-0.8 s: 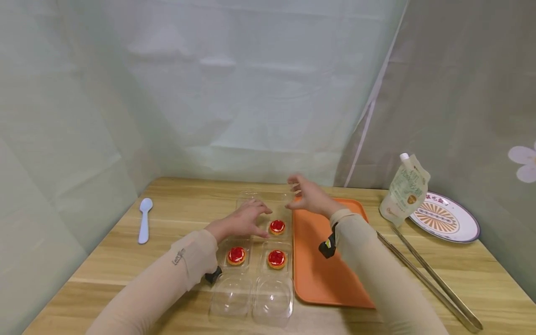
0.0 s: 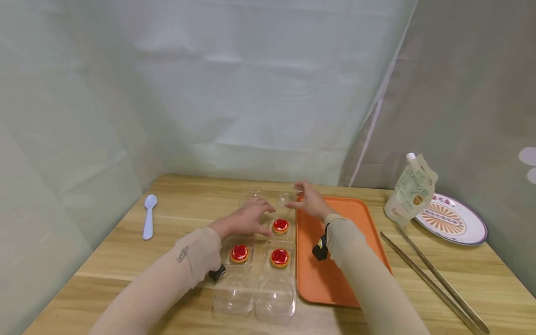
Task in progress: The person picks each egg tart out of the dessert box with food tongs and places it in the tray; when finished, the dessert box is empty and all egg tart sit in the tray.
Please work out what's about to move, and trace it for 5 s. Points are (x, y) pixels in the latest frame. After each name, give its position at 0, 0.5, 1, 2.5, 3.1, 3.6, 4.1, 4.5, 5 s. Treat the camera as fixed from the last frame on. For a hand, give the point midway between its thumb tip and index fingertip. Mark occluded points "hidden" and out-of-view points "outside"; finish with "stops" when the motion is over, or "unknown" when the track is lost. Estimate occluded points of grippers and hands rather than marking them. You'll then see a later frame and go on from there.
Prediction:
left hand: (265, 224) (265, 224) (265, 224) (259, 219) (255, 230) (257, 245) (260, 252) stops
right hand: (281, 195) (281, 198) (281, 198) (288, 193) (303, 207) (326, 230) (348, 257) (369, 259) (396, 253)

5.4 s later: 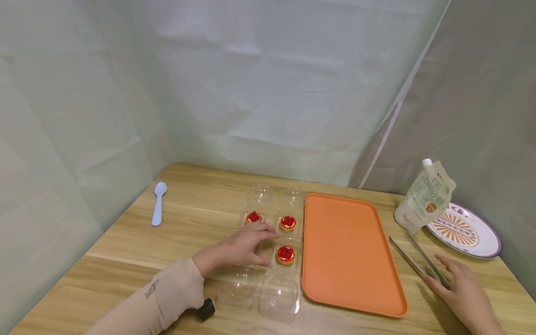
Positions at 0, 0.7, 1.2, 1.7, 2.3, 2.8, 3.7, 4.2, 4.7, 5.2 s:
metal food tongs: (433, 274) (436, 278) (433, 276) (439, 275) (426, 268) (414, 264) (385, 264) (361, 263) (337, 262) (329, 263)
right hand: (423, 266) (425, 278) (428, 280) (439, 277) (427, 271) (420, 265) (378, 259) (350, 262) (335, 262) (327, 261)

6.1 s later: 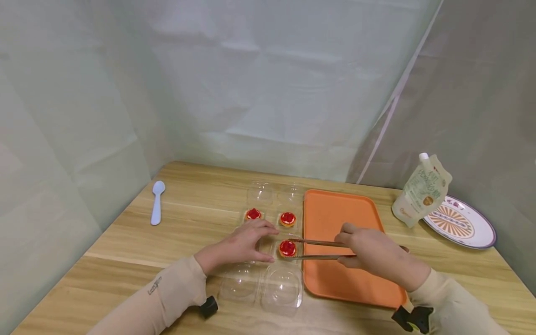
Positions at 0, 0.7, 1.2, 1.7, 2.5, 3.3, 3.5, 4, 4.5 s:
egg tart with red topping: (287, 249) (287, 250) (286, 247) (299, 238) (334, 244) (341, 260) stops
metal food tongs: (339, 250) (339, 251) (341, 249) (360, 244) (397, 259) (406, 277) (407, 277) (411, 270) (396, 252)
left hand: (268, 248) (268, 248) (268, 248) (268, 247) (268, 248) (268, 248) (268, 249) (267, 244) (250, 236)
right hand: (328, 255) (327, 257) (328, 255) (345, 250) (383, 264) (392, 282) (392, 282) (397, 274) (381, 256)

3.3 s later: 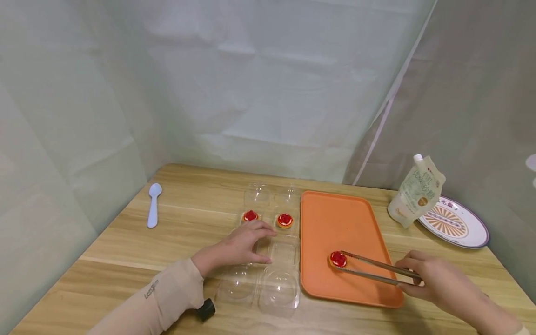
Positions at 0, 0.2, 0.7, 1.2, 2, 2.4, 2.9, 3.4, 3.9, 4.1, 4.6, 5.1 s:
egg tart with red topping: hidden hidden (245, 246) (245, 246) (245, 246) (245, 246) (245, 246) (245, 246) (246, 242) (252, 240) (272, 234) (293, 234)
metal food tongs: (402, 276) (403, 277) (406, 269) (392, 252) (335, 242) (308, 244) (295, 242) (291, 243) (295, 242) (303, 242) (327, 240) (352, 246)
left hand: (265, 250) (265, 250) (264, 245) (247, 237) (225, 244) stops
right hand: (388, 282) (388, 282) (393, 274) (377, 256) (321, 246) (296, 248) (284, 248) (281, 249) (284, 247) (290, 247) (314, 244) (336, 249)

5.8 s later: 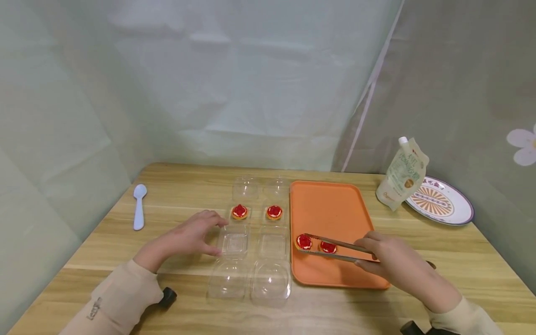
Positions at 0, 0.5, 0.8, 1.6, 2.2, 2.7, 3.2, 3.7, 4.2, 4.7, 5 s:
egg tart with red topping: (274, 213) (274, 213) (274, 213) (274, 213) (274, 213) (274, 213) (274, 213) (275, 212) (275, 210) (288, 208) (301, 209)
metal food tongs: (363, 254) (365, 261) (366, 262) (367, 251) (346, 223) (329, 212) (318, 210) (316, 209) (320, 208) (339, 210) (355, 214)
left hand: (215, 240) (215, 240) (216, 239) (226, 222) (250, 210) (259, 209) stops
right hand: (345, 258) (349, 263) (350, 265) (352, 254) (333, 226) (315, 214) (308, 215) (305, 215) (305, 215) (323, 215) (338, 219)

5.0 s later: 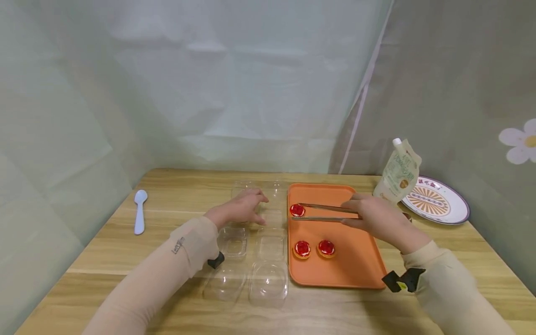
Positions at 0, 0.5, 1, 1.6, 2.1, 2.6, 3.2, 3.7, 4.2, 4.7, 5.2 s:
egg tart with red topping: (297, 210) (316, 218) (324, 229) stops
metal food tongs: (349, 214) (371, 225) (379, 237) (383, 234) (361, 223) (332, 209) (303, 206) (287, 207) (276, 208) (276, 209) (284, 205)
left hand: (259, 213) (259, 213) (259, 213) (250, 205) (229, 205) (220, 207) (219, 211) stops
right hand: (334, 219) (353, 229) (361, 239) (365, 236) (345, 225) (320, 214) (291, 210) (275, 211) (266, 214) (264, 214) (269, 211)

